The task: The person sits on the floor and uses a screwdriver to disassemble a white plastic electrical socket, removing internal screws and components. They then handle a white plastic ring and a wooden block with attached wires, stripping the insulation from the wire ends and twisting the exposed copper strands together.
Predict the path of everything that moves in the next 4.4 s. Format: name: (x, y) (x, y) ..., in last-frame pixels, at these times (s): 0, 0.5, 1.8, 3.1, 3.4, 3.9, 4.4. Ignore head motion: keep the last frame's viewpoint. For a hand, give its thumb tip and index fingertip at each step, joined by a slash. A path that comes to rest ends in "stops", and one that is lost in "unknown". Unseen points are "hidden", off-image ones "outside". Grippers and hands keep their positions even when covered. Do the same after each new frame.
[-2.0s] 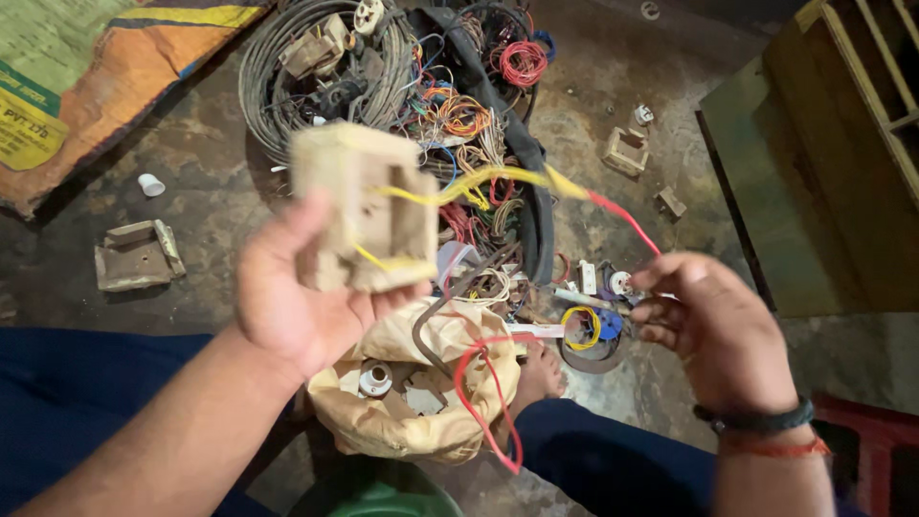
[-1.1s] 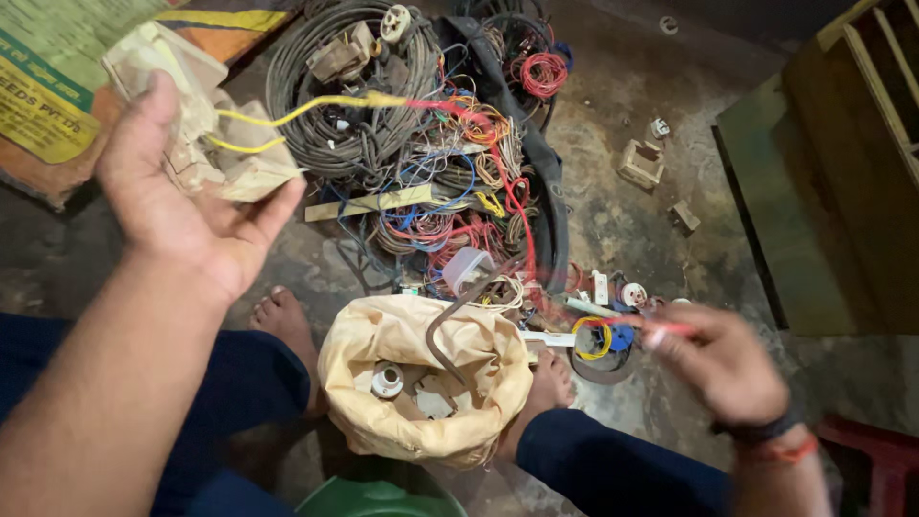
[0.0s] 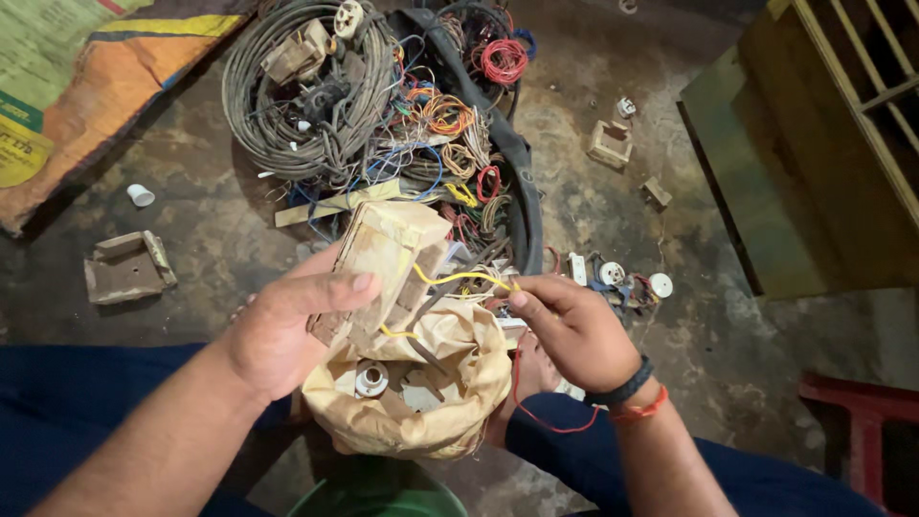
wooden box with yellow wire: (382, 270) (383, 272) (422, 453) hidden (362, 501) (441, 380) hidden
red wire: (528, 411) (519, 408) (520, 361) (516, 308) (543, 301) (481, 421) (469, 430)
strip of yellow tape: (511, 289) (506, 282) (501, 395) hidden (434, 430) (489, 355) hidden
left hand: (365, 279)/(414, 237) (400, 288)/(332, 240) (476, 398)/(455, 454) (471, 395)/(466, 406) (463, 407)/(453, 442) (458, 387)/(476, 338) (477, 385)/(479, 359)
right hand: (513, 298)/(503, 285) (512, 300)/(505, 278) (519, 398)/(514, 367) (507, 402)/(486, 387) (495, 427)/(462, 398) (519, 351)/(502, 352) (503, 376)/(495, 370)

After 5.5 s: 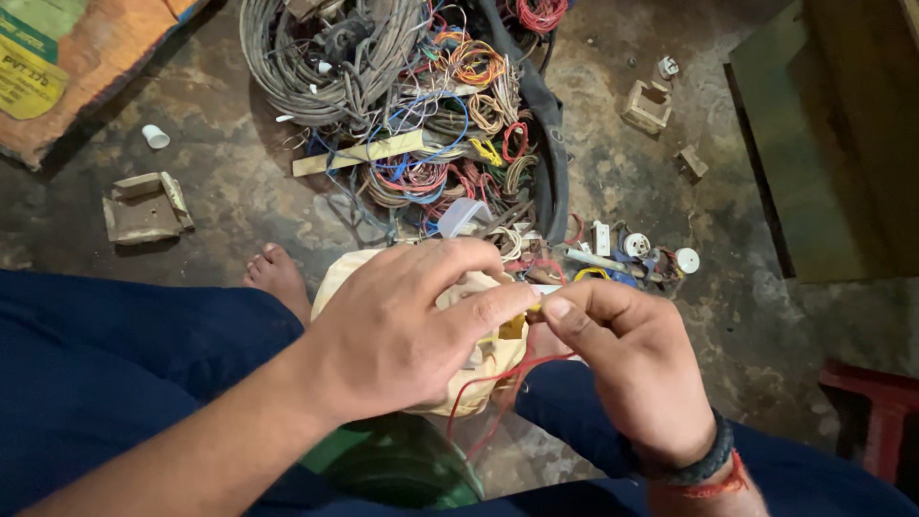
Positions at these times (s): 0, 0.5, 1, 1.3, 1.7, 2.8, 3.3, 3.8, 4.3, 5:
wooden box with yellow wire: (481, 327) (484, 351) (467, 332) (488, 267) (448, 310) (360, 418) (492, 307) (428, 360) (362, 413) (497, 309)
red wire: (485, 385) (505, 397) (510, 356) (514, 371) (514, 372) (550, 303) (491, 378) (496, 380) (550, 303) (501, 408)
strip of yellow tape: (528, 309) (504, 308) (507, 315) (500, 312) (472, 303) (462, 374) (525, 319) (486, 299) (472, 375) (533, 359)
left hand: (488, 330)/(537, 286) (499, 311)/(499, 291) (472, 288)/(455, 298) (465, 289)/(443, 290) (510, 332)/(495, 324) (483, 369)/(486, 391) (485, 324)/(527, 277) (498, 290)/(499, 283) (482, 395)/(486, 400) (527, 336)/(564, 300)
right hand: (559, 307)/(541, 319) (538, 327)/(532, 324) (542, 325)/(541, 309) (537, 322)/(538, 305) (534, 331)/(535, 312) (527, 383)/(492, 356) (562, 305)/(525, 311) (532, 342)/(525, 334) (523, 387)/(488, 352) (572, 316)/(536, 318)

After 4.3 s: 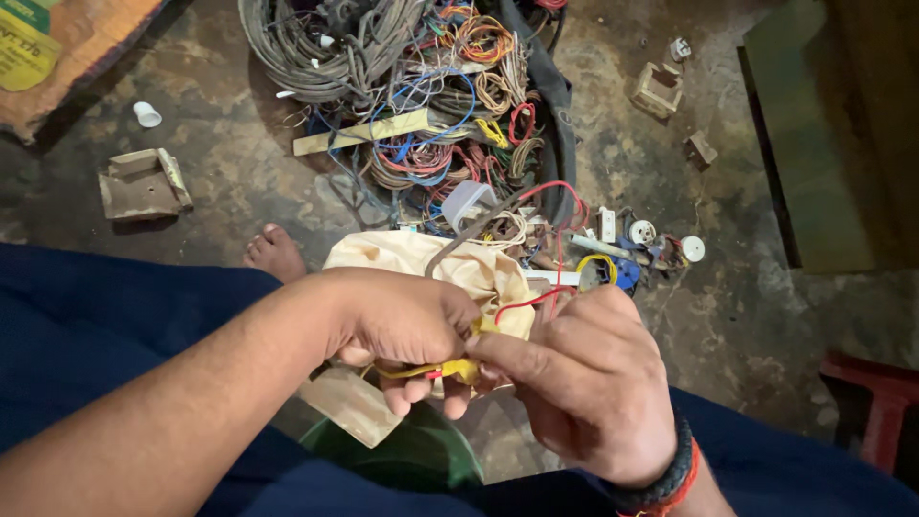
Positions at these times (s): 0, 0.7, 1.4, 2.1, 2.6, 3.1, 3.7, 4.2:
wooden box with yellow wire: (353, 401) (491, 295) (366, 400) (417, 322) (458, 257) (479, 308) (454, 382) (449, 241)
red wire: (546, 287) (495, 395) (489, 369) (472, 358) (558, 321) (516, 383) (512, 385) (532, 328)
strip of yellow tape: (465, 362) (528, 345) (476, 298) (501, 307) (529, 302) (471, 288) (493, 339) (523, 257)
left hand: (476, 382)/(480, 387) (522, 322)/(560, 284) (486, 289)/(494, 303) (452, 236)/(437, 199) (541, 357)/(527, 331) (457, 272)/(461, 288) (474, 347)/(481, 342) (471, 305)/(479, 298)
right hand: (517, 373)/(481, 337) (568, 301)/(531, 304) (530, 340)/(512, 324) (555, 307)/(511, 300) (584, 290)/(550, 289) (534, 310)/(526, 292) (548, 330)/(525, 315) (570, 295)/(557, 284)

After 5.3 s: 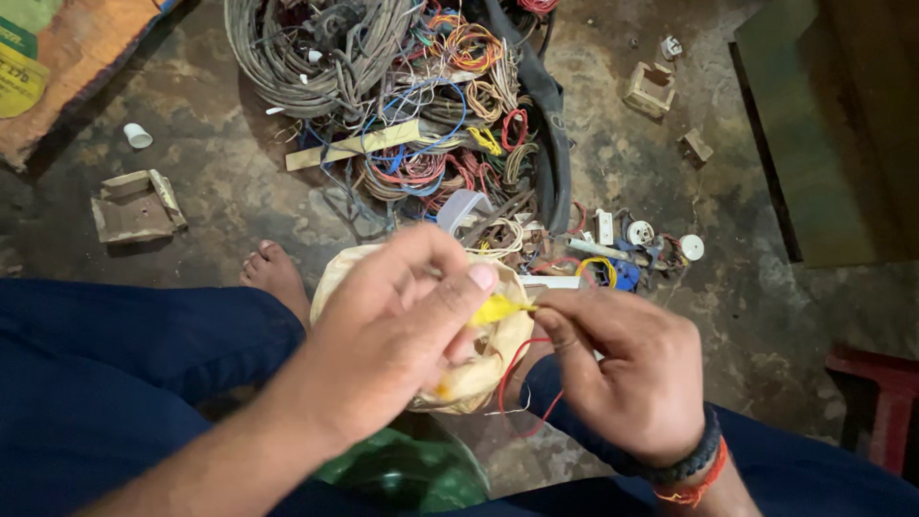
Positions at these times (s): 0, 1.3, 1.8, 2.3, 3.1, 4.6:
wooden box with yellow wire: hidden (479, 273) (464, 256) (438, 324) (457, 315) (397, 371)
red wire: (514, 366) (515, 342) (568, 340) (478, 358) (503, 357) (509, 360)
strip of yellow tape: (491, 310) (536, 273) (537, 347) (465, 302) (477, 268) (492, 318)
left hand: (486, 291)/(479, 300) (473, 313)/(480, 287) (531, 333)/(523, 324) (451, 258)/(454, 298) (418, 262)/(423, 257) (478, 290)/(473, 275)
right hand: (546, 315)/(539, 295) (566, 306)/(554, 293) (593, 297)/(576, 288) (539, 320)/(532, 305) (544, 322)/(529, 291) (527, 345)/(523, 327)

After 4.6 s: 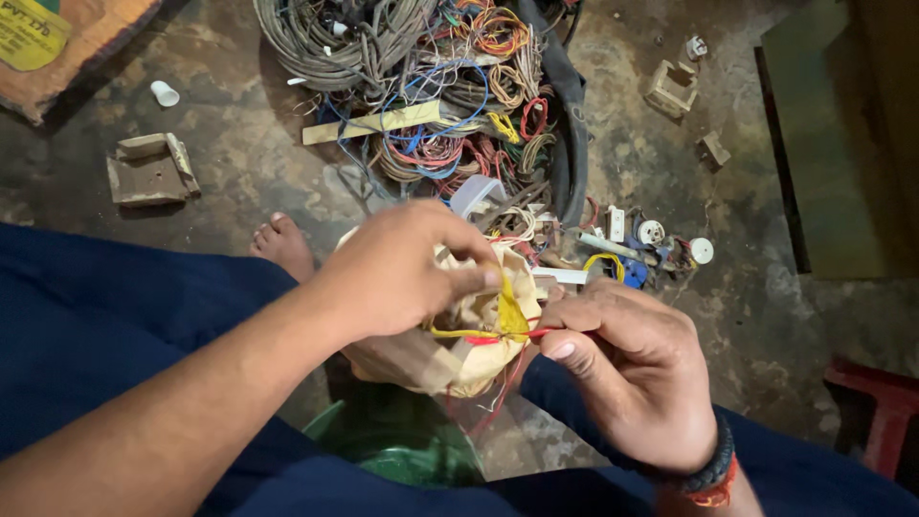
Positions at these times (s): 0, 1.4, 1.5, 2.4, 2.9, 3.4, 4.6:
wooden box with yellow wire: (409, 356) (493, 252) (515, 263) (490, 302) (447, 370) (425, 392) (376, 254)
red wire: (523, 352) (554, 325) (534, 327) (501, 352) (555, 332) (541, 332) (554, 338)
strip of yellow tape: (510, 309) (522, 307) (510, 256) (676, 165) (639, 175) stops
left hand: (492, 281)/(486, 266) (508, 341)/(493, 363) (490, 303)/(476, 321) (626, 204)/(632, 162) (505, 276)/(520, 357) (511, 311)/(515, 312) (528, 409)/(531, 299)
right hand: (543, 338)/(539, 320) (600, 270)/(588, 284) (606, 267)/(591, 286) (516, 316)/(523, 325) (598, 313)/(569, 343) (598, 320)/(560, 340) (599, 336)/(575, 369)

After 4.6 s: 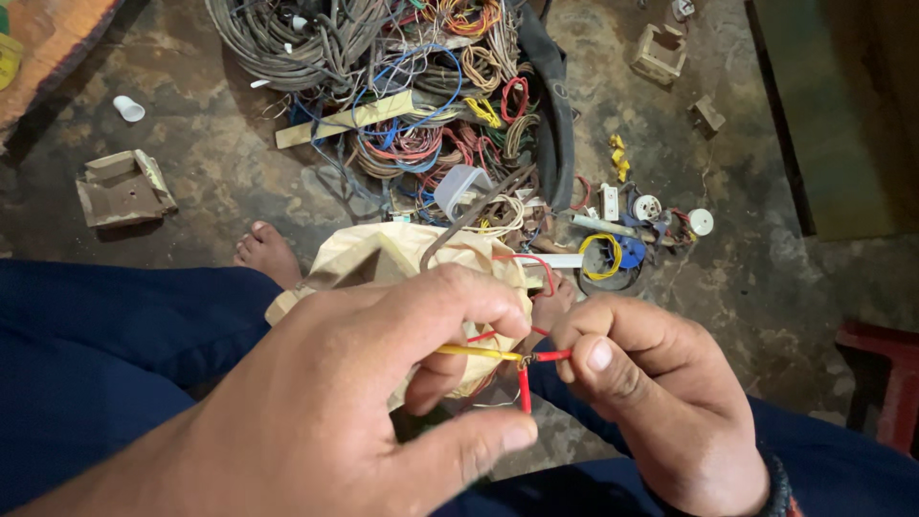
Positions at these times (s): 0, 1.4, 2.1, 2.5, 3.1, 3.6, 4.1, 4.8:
wooden box with yellow wire: (342, 280) (411, 468) (310, 286) (303, 304) (328, 318) (410, 481) hidden hidden
red wire: (543, 356) (521, 371) (528, 366) (526, 375) (492, 399) (564, 283) (550, 333) (576, 317)
left hand: (514, 443)/(510, 322) (483, 319)/(489, 381) (481, 376)/(523, 317) (463, 384)/(478, 343) (462, 380)/(445, 361) (473, 401)/(470, 430) (524, 367)/(533, 330) (538, 371)/(541, 333)
right hand: (593, 347)/(571, 381) (560, 365)/(545, 389) (567, 366)/(561, 378) (533, 360)/(540, 334) (502, 365)/(496, 364) (532, 411)/(513, 382) (561, 336)/(546, 335) (559, 377)/(546, 361)

